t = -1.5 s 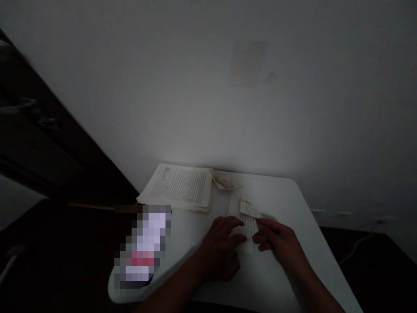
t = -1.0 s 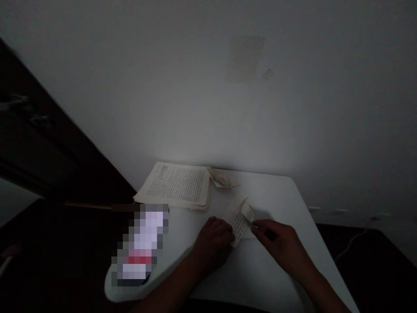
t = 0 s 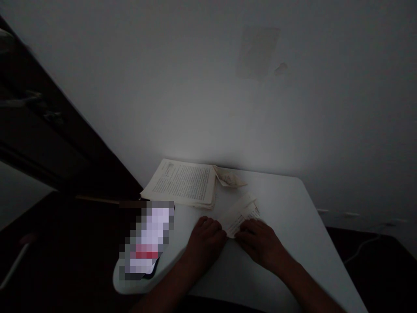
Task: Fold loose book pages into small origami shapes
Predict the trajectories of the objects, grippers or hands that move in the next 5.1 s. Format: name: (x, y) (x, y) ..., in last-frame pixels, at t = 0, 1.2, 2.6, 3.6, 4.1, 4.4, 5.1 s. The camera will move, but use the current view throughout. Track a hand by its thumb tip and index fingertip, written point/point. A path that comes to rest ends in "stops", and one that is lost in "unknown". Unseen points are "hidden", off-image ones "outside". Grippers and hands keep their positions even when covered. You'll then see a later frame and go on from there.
folded printed book page: (237, 217) (237, 215) (236, 214) (237, 213) (237, 215) (238, 219) (249, 239)
left hand: (225, 235)/(223, 240) (223, 227)/(223, 231) (224, 232)/(219, 236) (221, 231)/(218, 234) (218, 232)/(215, 237) (215, 227)/(212, 232) (212, 232)/(218, 227)
right hand: (240, 241)/(237, 240) (235, 233)/(239, 238) (234, 231)/(239, 235) (234, 234)/(240, 233) (239, 236)/(241, 235) (250, 222)/(251, 223) (262, 229)/(243, 216)

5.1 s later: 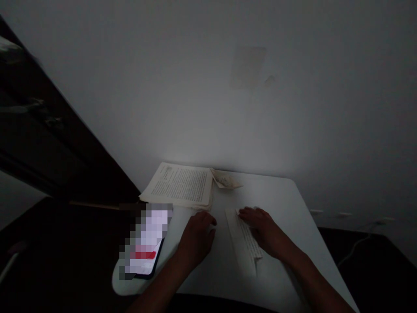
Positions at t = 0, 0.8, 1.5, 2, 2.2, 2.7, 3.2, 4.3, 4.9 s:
folded printed book page: (245, 238) (241, 235) (236, 225) (235, 223) (236, 221) (236, 221) stops
left hand: (210, 231)/(215, 227) (219, 243)/(228, 229) (223, 238)/(229, 230) (221, 235)/(226, 233) (223, 232)/(223, 235) (222, 225)/(221, 226) (227, 225)/(222, 222) (239, 250)/(241, 233) (240, 253)/(240, 229)
right hand: (257, 228)/(239, 216) (260, 259)/(256, 234) (249, 238)/(242, 233) (254, 237)/(248, 235) (253, 235)/(250, 236) (251, 226)/(251, 229) stops

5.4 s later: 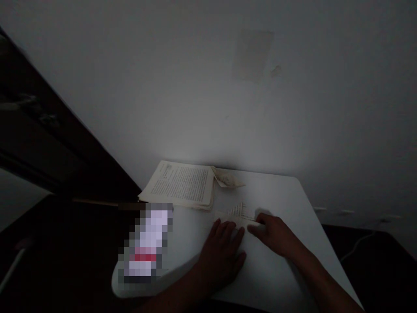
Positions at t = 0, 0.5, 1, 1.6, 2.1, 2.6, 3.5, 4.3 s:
folded printed book page: (240, 217) (240, 217) (240, 219) (241, 219) (240, 219) (248, 222) (238, 216) (238, 224)
left hand: (244, 254)/(245, 230) (245, 256)/(241, 229) (240, 258)/(238, 230) (239, 257)/(238, 230) (239, 255)/(238, 230) (239, 231)/(243, 229) (229, 207)/(230, 218) (232, 210)/(229, 222)
right hand: (251, 226)/(255, 228) (249, 229)/(257, 226) (265, 234)/(271, 232) (268, 227)/(270, 231) (259, 229)/(264, 234) (268, 223)/(263, 218) (237, 221)/(245, 240) (249, 214)/(244, 218)

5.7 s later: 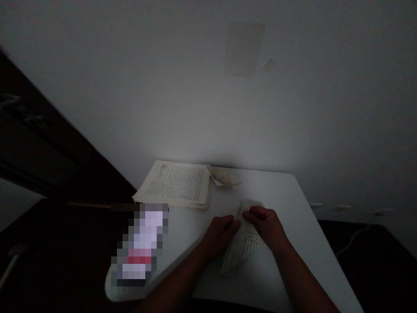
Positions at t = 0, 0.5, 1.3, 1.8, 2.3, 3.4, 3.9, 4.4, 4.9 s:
folded printed book page: (242, 241) (239, 246) (234, 248) (234, 249) (236, 255) (224, 218) (225, 205) (231, 199) (230, 198)
left hand: (239, 222)/(234, 234) (231, 213)/(232, 218) (231, 214)/(233, 219) (235, 217)/(235, 224) (237, 220)/(235, 231) (201, 200)/(204, 209) (203, 201)/(205, 207) (211, 203)/(213, 209) (210, 203)/(212, 208)
right hand: (246, 213)/(242, 216) (238, 219)/(236, 217) (237, 223)/(233, 222) (238, 221)/(241, 217) (240, 222)/(240, 223) (235, 237)/(238, 236) (238, 221)/(240, 223) (254, 209)/(255, 206) (260, 209)/(255, 205)

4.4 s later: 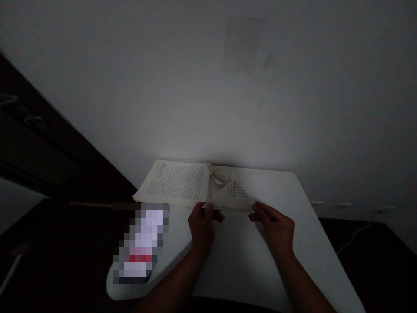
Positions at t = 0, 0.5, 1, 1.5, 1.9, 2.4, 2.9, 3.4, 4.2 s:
folded printed book page: (231, 197) (230, 196) (231, 199) (232, 199) (231, 212) (231, 215) (230, 212) (230, 213) (232, 216)
left hand: (211, 202)/(213, 208) (210, 202)/(212, 207) (209, 200)/(210, 203) (210, 203)/(212, 203) (212, 215)/(213, 209) (219, 232)/(225, 225) (240, 242)/(244, 225) (240, 243)/(243, 226) (219, 227)/(219, 217)
right hand: (255, 207)/(255, 204) (260, 208)/(255, 203) (253, 213)/(248, 206) (253, 213)/(252, 208) (250, 219)/(249, 218) (248, 226)/(247, 225) (249, 227)/(243, 219) (256, 236)/(253, 234) (254, 232)/(250, 228)

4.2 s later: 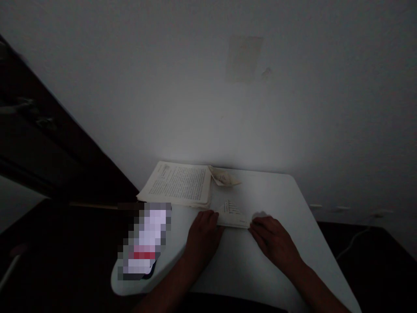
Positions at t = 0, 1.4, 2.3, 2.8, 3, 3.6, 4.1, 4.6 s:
folded printed book page: (232, 216) (236, 217) (243, 233) (236, 212) (233, 213) (232, 221) (231, 224) (234, 227)
left hand: (219, 226)/(220, 217) (227, 223)/(235, 202) (239, 241)/(243, 219) (232, 221)/(232, 216) (230, 218)/(229, 214) (230, 221)/(230, 210) (230, 214)/(227, 220) (231, 218)/(231, 214)
right hand: (253, 231)/(249, 227) (240, 217)/(233, 212) (245, 225)/(239, 215) (249, 214)/(239, 215) (260, 207)/(246, 199) (243, 213)/(244, 209) (242, 214)/(243, 211) (244, 214)/(248, 217)

